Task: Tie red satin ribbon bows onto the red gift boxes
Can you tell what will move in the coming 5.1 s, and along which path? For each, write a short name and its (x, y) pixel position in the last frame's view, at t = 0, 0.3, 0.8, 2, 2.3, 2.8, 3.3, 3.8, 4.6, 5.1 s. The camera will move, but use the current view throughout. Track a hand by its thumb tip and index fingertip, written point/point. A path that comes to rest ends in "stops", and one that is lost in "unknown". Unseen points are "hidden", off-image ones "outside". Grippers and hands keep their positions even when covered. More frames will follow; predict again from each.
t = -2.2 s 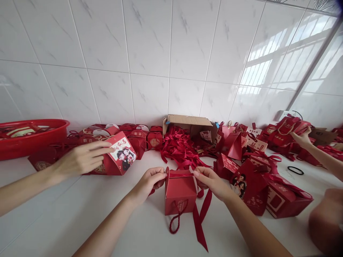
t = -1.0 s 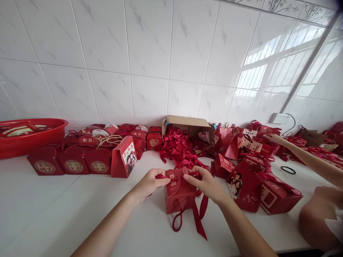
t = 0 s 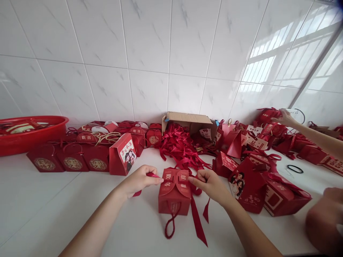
red gift box with cord handle: (175, 191) (173, 190) (173, 191) (175, 200) stops
red satin ribbon: (176, 178) (176, 176) (177, 170) (177, 174) (176, 175) (178, 176) (180, 181) (183, 184) stops
left hand: (165, 180)/(152, 181) (165, 178)/(156, 178) (168, 172)/(157, 172) (155, 202)/(148, 220) (153, 193)/(153, 180) (137, 163)/(142, 160) (148, 141)/(153, 139) (167, 133)/(170, 128) (168, 129)/(171, 123) (169, 128)/(172, 125)
right hand: (189, 177)/(206, 181) (192, 178)/(200, 185) (193, 172)/(206, 184) (197, 197)/(190, 203) (199, 195)/(195, 185) (212, 174)/(214, 176) (213, 151)/(212, 151) (214, 139)/(209, 137) (211, 133)/(207, 142) (211, 132)/(204, 139)

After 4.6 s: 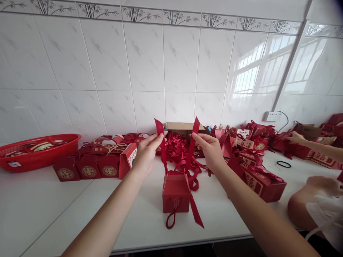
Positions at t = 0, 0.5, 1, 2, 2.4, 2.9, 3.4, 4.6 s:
red satin ribbon: (177, 171) (177, 171) (177, 148) (176, 159) (175, 181) (173, 177) (175, 177) (177, 173)
left hand: (164, 134)/(166, 131) (164, 133)/(167, 132) (179, 142)/(177, 152) (153, 152)/(152, 138) (129, 187)/(137, 180) (168, 178)/(169, 175) (170, 180)/(164, 177) (172, 172)/(169, 160)
right hand: (193, 134)/(192, 141) (192, 134)/(190, 139) (179, 147)/(175, 146) (202, 154)/(203, 163) (221, 184)/(223, 190) (178, 189)/(176, 174) (182, 179)/(183, 178) (184, 173)/(184, 177)

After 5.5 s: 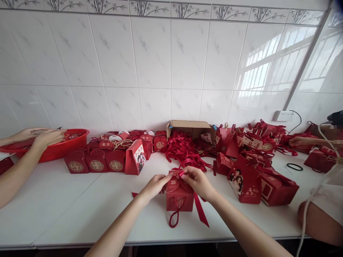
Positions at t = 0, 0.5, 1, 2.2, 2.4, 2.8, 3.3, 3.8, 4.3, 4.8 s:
red gift box with cord handle: (180, 193) (180, 194) (180, 194) (180, 195) (180, 195) (179, 195) (180, 202) stops
red satin ribbon: (177, 174) (175, 174) (180, 172) (180, 173) (180, 172) (181, 174) (184, 182) (181, 185) (183, 185) (181, 181)
left hand: (173, 174)/(167, 184) (173, 170)/(165, 184) (190, 160)/(188, 153) (177, 173)/(174, 165) (178, 172)/(176, 163) (180, 176)/(181, 175) (178, 179)/(181, 180) (176, 179)/(179, 184) (173, 172)/(173, 177) (178, 180)/(176, 185)
right hand: (180, 175)/(181, 178) (180, 176)/(178, 178) (179, 174)/(187, 183) (180, 175)/(179, 178) (179, 175)/(178, 182) (181, 172)/(179, 179) (194, 183)/(189, 179) (182, 176)/(179, 173) (186, 185)/(175, 188) (188, 182)/(175, 189)

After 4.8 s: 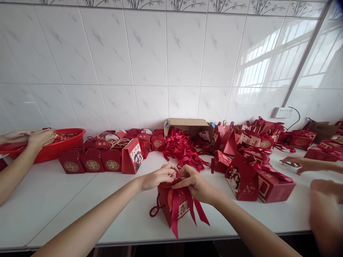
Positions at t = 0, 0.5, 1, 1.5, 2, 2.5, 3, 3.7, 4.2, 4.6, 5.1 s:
left hand: (174, 179)/(172, 184) (176, 179)/(177, 186) (173, 181)/(165, 182) (174, 180)/(169, 185) (180, 178)/(179, 181) (180, 184)/(176, 185) (180, 184)/(176, 184) (179, 185)/(177, 184) (166, 181)/(169, 185) (172, 182)/(174, 181) (174, 187)/(174, 186)
right hand: (184, 181)/(171, 189) (183, 180)/(171, 192) (182, 183)/(170, 193) (181, 178)/(179, 171) (179, 176)/(180, 181) (186, 170)/(191, 181) (184, 177)/(183, 172) (184, 177)/(183, 176) (185, 179)/(184, 179) stops

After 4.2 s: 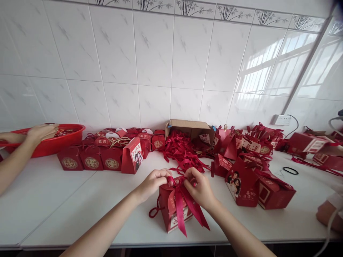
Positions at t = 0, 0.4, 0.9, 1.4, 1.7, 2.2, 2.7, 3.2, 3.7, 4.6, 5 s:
red gift box with cord handle: (176, 207) (176, 208) (175, 208) (175, 208) (176, 209) (176, 207) (178, 208) (178, 206) (178, 206) (190, 191) (252, 182)
red satin ribbon: (179, 183) (178, 184) (178, 185) (177, 184) (177, 185) (179, 184) (183, 185) (184, 188) (179, 187) (188, 177) (254, 172)
left hand: (168, 182)/(171, 187) (175, 183)/(176, 182) (177, 188)/(176, 188) (176, 177)/(174, 180) (175, 172)/(174, 169) (177, 173)/(175, 177) (184, 186)/(181, 188) (183, 188)/(178, 191) (176, 178)/(176, 174) (155, 195)/(156, 190) (154, 198)/(155, 193)
right hand: (187, 181)/(186, 181) (186, 180)/(186, 179) (188, 181)/(186, 180) (189, 182)/(185, 178) (188, 183)/(182, 179) (191, 184)/(185, 176) (193, 183)/(188, 178) (193, 184)/(191, 181) (190, 186)/(189, 179) (205, 205)/(198, 161) unknown

